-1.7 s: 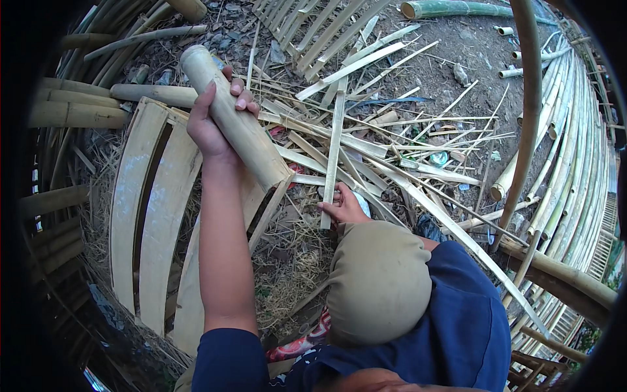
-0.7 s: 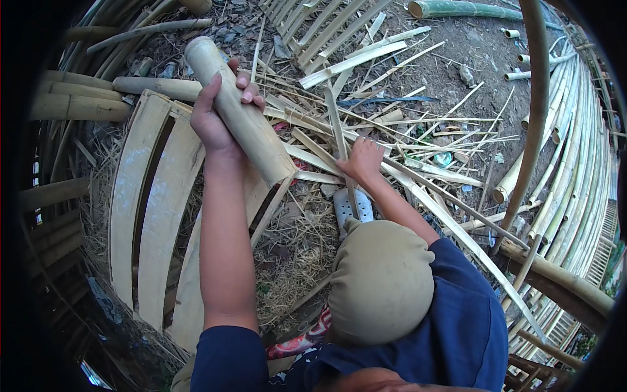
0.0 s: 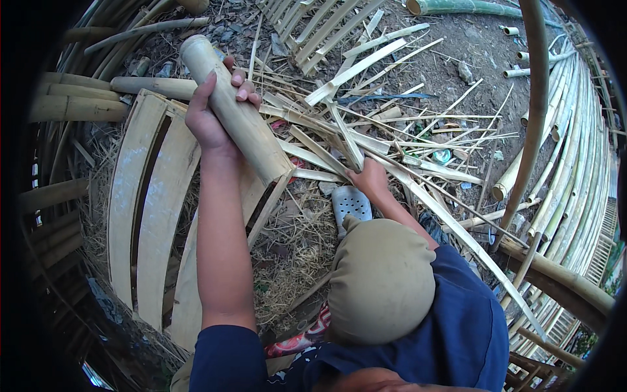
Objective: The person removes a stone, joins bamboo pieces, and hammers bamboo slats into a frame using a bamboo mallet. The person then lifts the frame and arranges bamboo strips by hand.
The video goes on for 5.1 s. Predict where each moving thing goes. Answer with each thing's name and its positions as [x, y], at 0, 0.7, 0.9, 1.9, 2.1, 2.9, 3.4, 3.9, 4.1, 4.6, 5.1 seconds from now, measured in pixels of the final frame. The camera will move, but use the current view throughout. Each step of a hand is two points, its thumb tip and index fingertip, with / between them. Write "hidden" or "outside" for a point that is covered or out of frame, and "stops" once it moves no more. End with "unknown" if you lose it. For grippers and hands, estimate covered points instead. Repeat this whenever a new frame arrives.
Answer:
thick bamboo mallet: [235, 110] [233, 110] [221, 110] [160, 186] stops
bunch of split bamboo strips: [348, 139] [354, 157] [349, 150] outside [260, 1] [243, 55] [228, 57] [174, 62] [174, 62] [221, 41] [239, 36]
long split bamboo strip: [315, 161] [315, 161] [315, 161] [315, 161] [315, 161] [315, 161] [314, 156] [330, 137] [356, 132] [373, 96] [306, 45]
left hand: [207, 76]/[231, 60] [209, 77]/[229, 59] [203, 80]/[220, 65] [314, 103]/[276, 19] [293, 64]/[258, 25] [263, 62]/[246, 54] [240, 50]/[231, 45] [180, 45]/[178, 45] [176, 47]/[162, 51] [240, 31]/[225, 34] [270, 37]/[258, 30]
right hand: [350, 172]/[362, 170] [364, 196]/[361, 186] [366, 204]/[362, 195] outside [230, 23]/[239, 5] [255, 103]/[258, 67] [316, 167]/[323, 155] [329, 135]/[334, 137] [346, 124]/[351, 126] [377, 110]/[379, 112] [304, 83]/[316, 59]

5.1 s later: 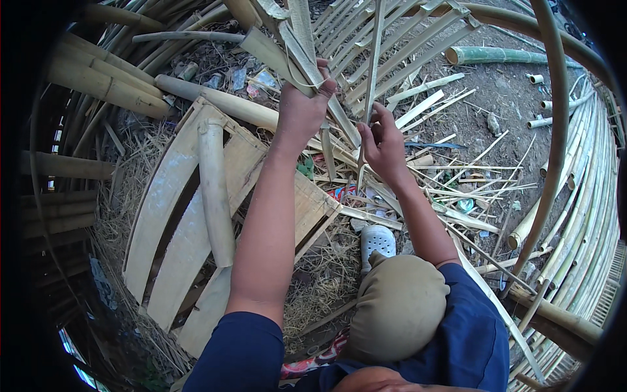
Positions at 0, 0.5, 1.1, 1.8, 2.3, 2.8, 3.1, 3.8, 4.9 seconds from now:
bunch of split bamboo strips: [309, 71] [306, 80] [305, 79] [314, 84] [314, 80] [311, 80] [306, 80] [302, 80] [290, 68]
long split bamboo strip: [370, 93] [319, 85] hidden hidden hidden hidden hidden hidden hidden
wide pale bamboo strip: [413, 113] [413, 113] [404, 118] [364, 83] hidden hidden hidden hidden hidden
greenish bamboo strip: [426, 86] [426, 86] [426, 86] [426, 86] [426, 86] [401, 93] [447, 90] [420, 158] [338, 72]
left hand: [339, 79]/[326, 69] [326, 80]/[314, 74] [322, 77]/[313, 75] [340, 93]/[319, 80] [333, 88]/[330, 82] [331, 95]/[323, 82] [327, 96]/[319, 83] [333, 83]/[314, 74] [324, 67]/[312, 66]
right hand: [358, 126]/[371, 105] [362, 115]/[370, 104] [379, 128]/[384, 132] [334, 140]/[327, 130] [380, 126]/[382, 119] [395, 112]/[386, 101] [437, 100]/[438, 92] [380, 212]/[379, 206] [348, 181]/[339, 176]

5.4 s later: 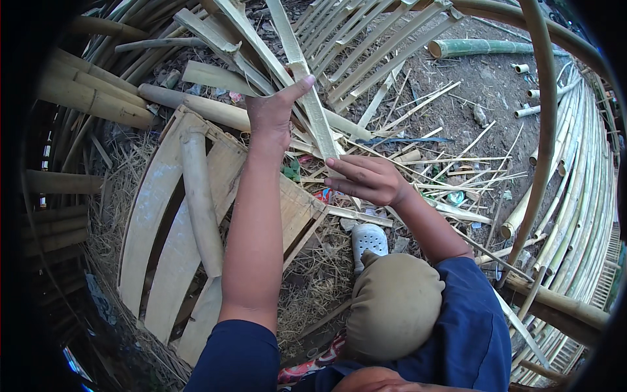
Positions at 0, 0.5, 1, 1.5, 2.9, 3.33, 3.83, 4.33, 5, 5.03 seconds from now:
bunch of split bamboo strips: [266, 76] [275, 74] [259, 76] [263, 78] [288, 80] [290, 79] [296, 81] [289, 77] stops
greenish bamboo strip: [303, 78] [300, 68] [290, 69] [292, 73] [312, 68] [308, 69] [319, 68] [299, 60] hidden hidden
flat pale bamboo strip: [381, 94] [381, 94] [384, 95] [405, 107] [336, 85] [335, 93] [335, 90] hidden hidden hidden
left hand: [310, 77]/[284, 60] [304, 72]/[270, 56] [290, 68]/[251, 59] [294, 72]/[256, 61] [322, 78]/[292, 55] [319, 78]/[295, 58] [323, 78]/[306, 66] [308, 71]/[287, 59] [309, 77]/[290, 62] [308, 77]/[289, 62]
right hand: [342, 183]/[329, 179] [369, 123]/[376, 120] [355, 127]/[367, 129] [395, 130]/[389, 136] [333, 157]/[337, 153] [328, 164]/[341, 159] [311, 134]/[322, 92] [339, 121]/[335, 87] [327, 117]/[325, 84] [327, 117]/[325, 84]

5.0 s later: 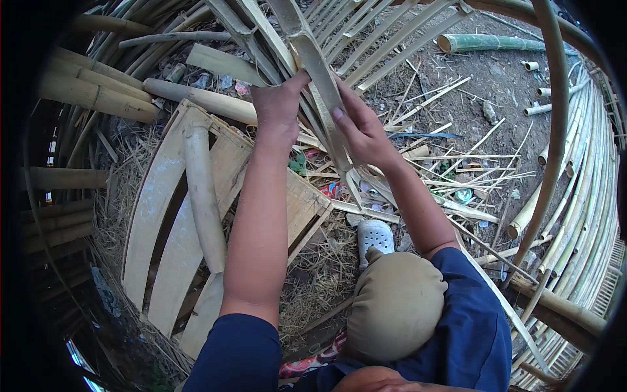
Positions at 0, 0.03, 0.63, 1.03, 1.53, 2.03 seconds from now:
bunch of split bamboo strips: [296, 73] [295, 73] [309, 72] [324, 76] [314, 75] [291, 70]
left hand: [314, 70]/[295, 55] [313, 70]/[294, 55] [305, 63]/[316, 58] [346, 77]/[334, 59] [342, 76]/[330, 60] [315, 69]/[296, 52]
right hand: [333, 112]/[331, 77] [333, 111]/[331, 77] [331, 107]/[335, 66] [334, 104]/[361, 53] [325, 108]/[342, 55] [342, 108]/[352, 77]

